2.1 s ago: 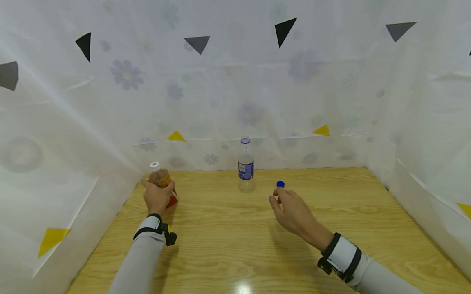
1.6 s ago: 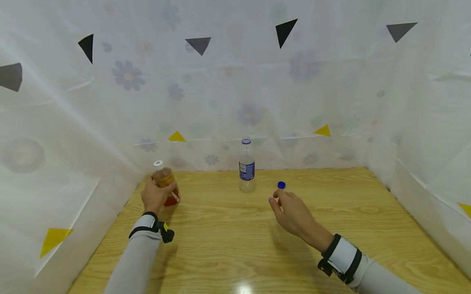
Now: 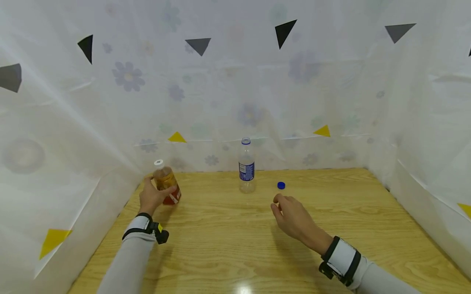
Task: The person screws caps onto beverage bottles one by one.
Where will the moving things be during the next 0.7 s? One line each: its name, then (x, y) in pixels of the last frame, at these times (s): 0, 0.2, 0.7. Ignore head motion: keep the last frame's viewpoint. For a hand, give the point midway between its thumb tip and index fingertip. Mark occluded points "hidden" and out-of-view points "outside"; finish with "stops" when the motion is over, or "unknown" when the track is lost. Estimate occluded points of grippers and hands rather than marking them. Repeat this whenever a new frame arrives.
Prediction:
left hand: (164, 182) (159, 175) (172, 134)

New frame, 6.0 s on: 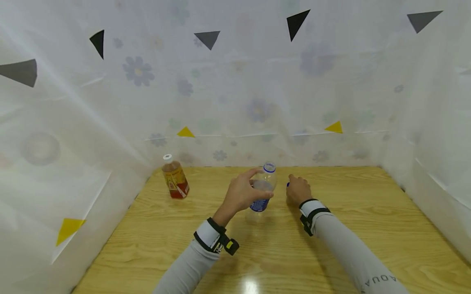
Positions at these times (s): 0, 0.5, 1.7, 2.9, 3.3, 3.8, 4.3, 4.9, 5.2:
blue bottle cap: (288, 185) (290, 186) (296, 191) (288, 173) (281, 158) (274, 168) stops
right hand: (293, 181) (295, 184) (299, 192) (288, 176) (280, 162) (272, 167) stops

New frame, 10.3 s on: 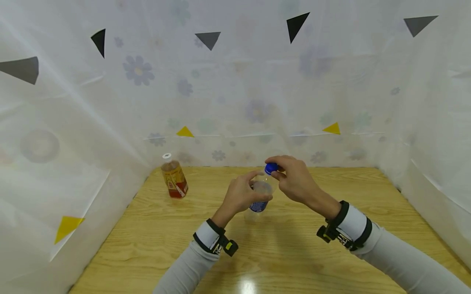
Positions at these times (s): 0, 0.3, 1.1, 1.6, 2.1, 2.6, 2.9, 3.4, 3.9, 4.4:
right hand: (272, 168) (271, 170) (271, 172) (271, 178) (274, 165) (272, 168) (272, 168) (272, 173) (273, 173) (277, 174)

